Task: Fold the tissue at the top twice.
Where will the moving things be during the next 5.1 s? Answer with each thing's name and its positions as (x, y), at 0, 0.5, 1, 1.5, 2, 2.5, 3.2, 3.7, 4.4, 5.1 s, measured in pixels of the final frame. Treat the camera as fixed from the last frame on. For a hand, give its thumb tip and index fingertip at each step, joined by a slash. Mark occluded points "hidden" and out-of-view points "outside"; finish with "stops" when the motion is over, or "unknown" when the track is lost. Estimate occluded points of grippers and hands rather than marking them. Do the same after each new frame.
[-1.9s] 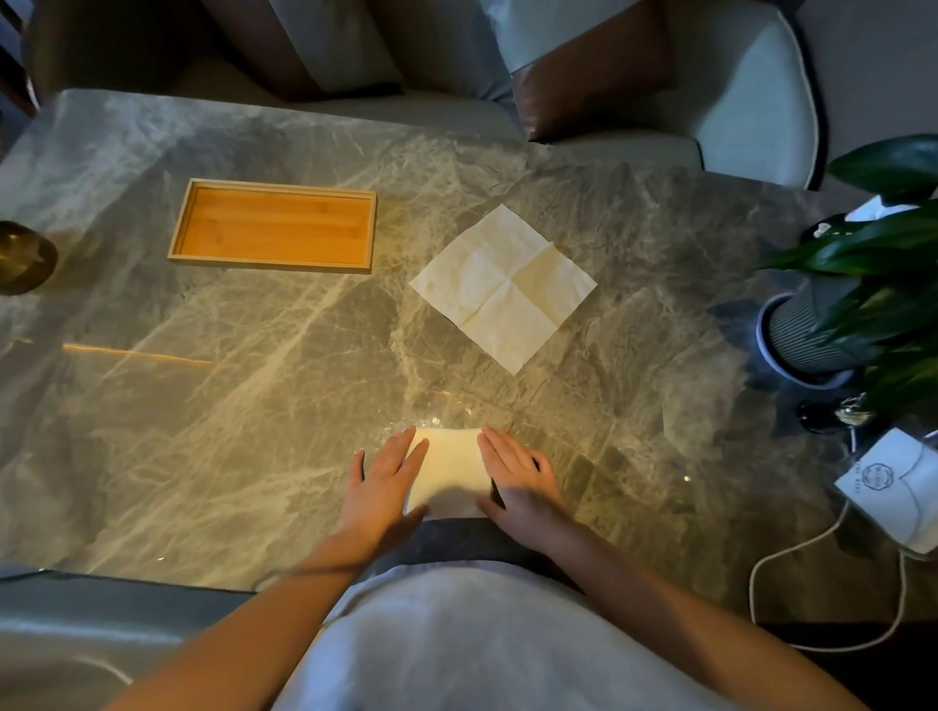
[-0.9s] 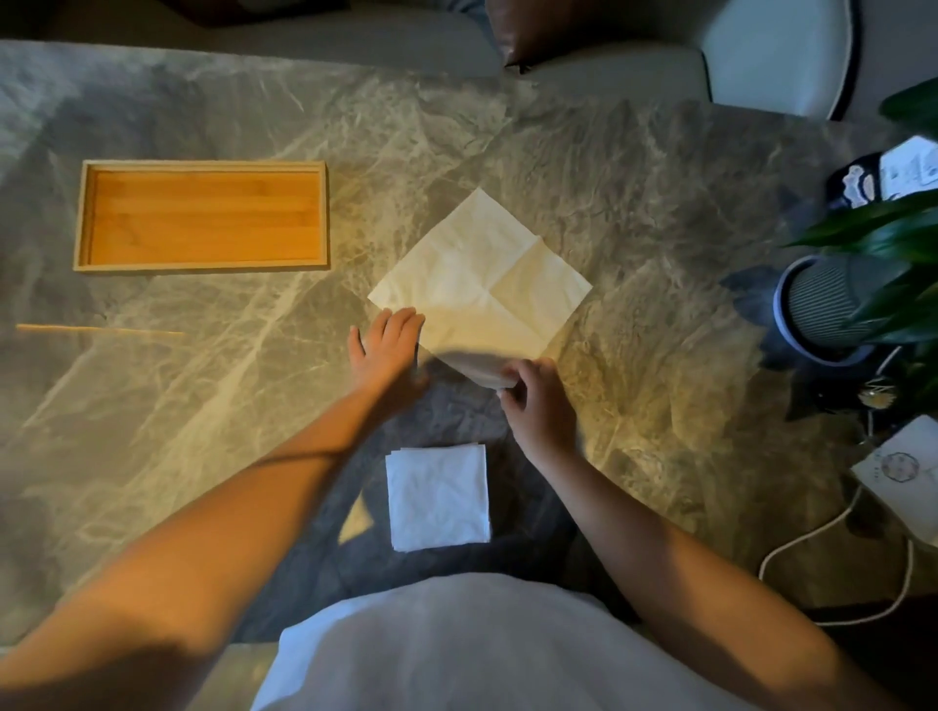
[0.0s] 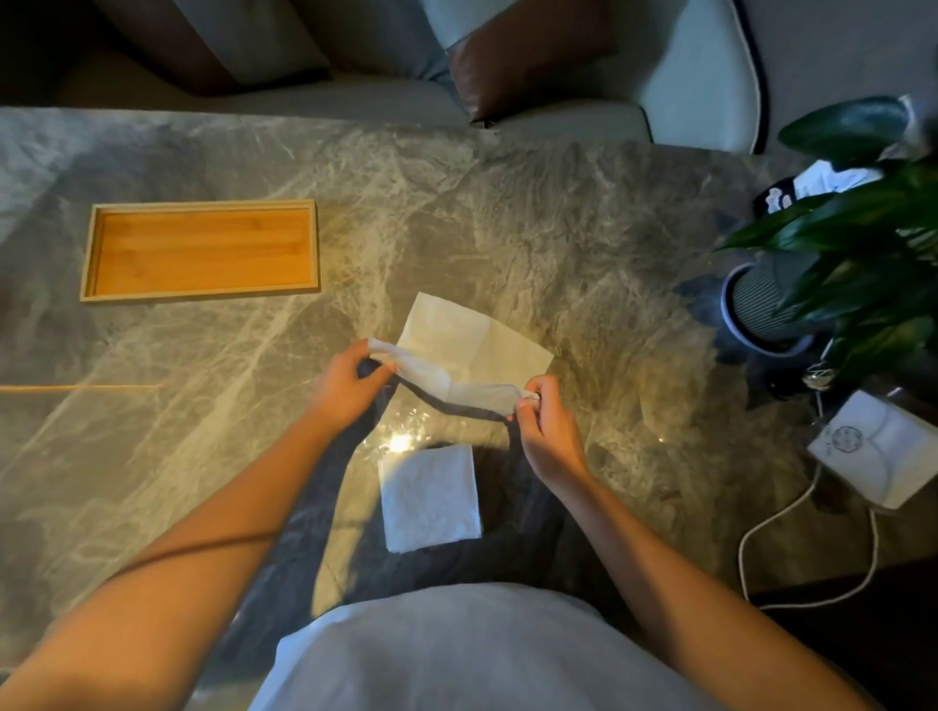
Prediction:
white paper tissue: (463, 359) (458, 363) (465, 375) (487, 381) (479, 384) (468, 385) (469, 384) (465, 388) (463, 378) (459, 369)
left hand: (392, 365)/(399, 352) (392, 383)/(382, 367) (382, 389)/(384, 381) (403, 408)/(406, 388) (416, 410)/(407, 405) (387, 401)/(382, 414) (390, 387)/(385, 402) (377, 393)/(372, 400) (376, 410)/(396, 386) (437, 414)/(444, 377)
right hand: (519, 400)/(520, 393) (535, 389)/(529, 382) (535, 396)/(535, 403) (558, 400)/(553, 407) (548, 397)/(549, 405) (535, 417)/(550, 397) (539, 415)/(548, 401) (542, 415)/(556, 403) (557, 431)/(554, 407) (497, 421)/(500, 418)

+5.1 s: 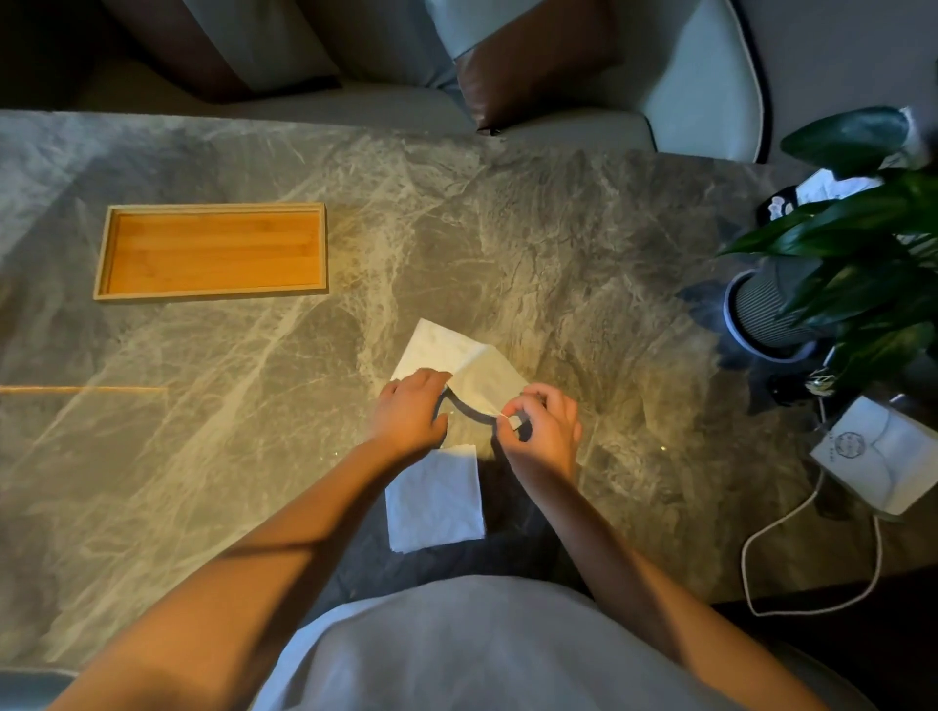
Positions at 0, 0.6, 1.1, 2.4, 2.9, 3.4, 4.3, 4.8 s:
white paper tissue: (463, 371) (452, 399) (451, 397) (450, 379) (452, 386) (449, 385) (457, 384) (465, 396)
left hand: (442, 415)/(448, 379) (415, 393)/(430, 392) (417, 400)/(425, 403) (405, 410)/(410, 407) (407, 404)/(405, 390) (410, 416)/(406, 377) (432, 388)/(432, 384) (438, 400)/(450, 387)
right hand: (501, 422)/(504, 420) (490, 444)/(518, 395) (492, 415)/(480, 401) (481, 412)/(485, 396) (487, 414)/(490, 378) (484, 421)/(490, 366) (481, 423)/(491, 365) (501, 422)/(482, 425)

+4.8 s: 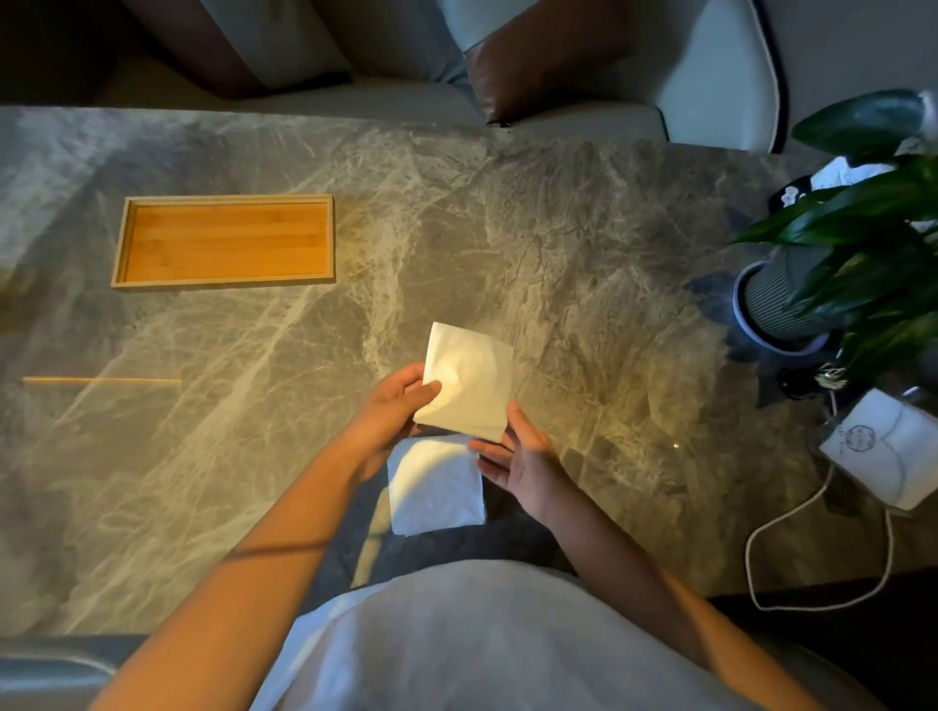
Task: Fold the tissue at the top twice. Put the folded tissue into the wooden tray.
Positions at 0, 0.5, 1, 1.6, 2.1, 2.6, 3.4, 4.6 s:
white paper tissue: (466, 381) (439, 467) (435, 480) (432, 478) (430, 480) (447, 486) (393, 446) (275, 229)
stack of folded white tissues: (435, 485) (435, 485) hidden hidden (436, 473) (453, 478) (404, 436) (316, 264)
left hand: (440, 385)/(451, 372) (407, 475)/(399, 468) (404, 497)/(386, 456) (410, 511)/(411, 457) (405, 499)/(370, 469) (419, 496)/(419, 487) (355, 464)/(365, 450) (253, 250)/(254, 225)
right hand: (502, 408)/(484, 411) (467, 483)/(476, 487) (464, 490)/(474, 465) (459, 509)/(446, 451) (465, 482)/(477, 438) (461, 475)/(465, 465) (415, 429)/(408, 426) (316, 256)/(317, 224)

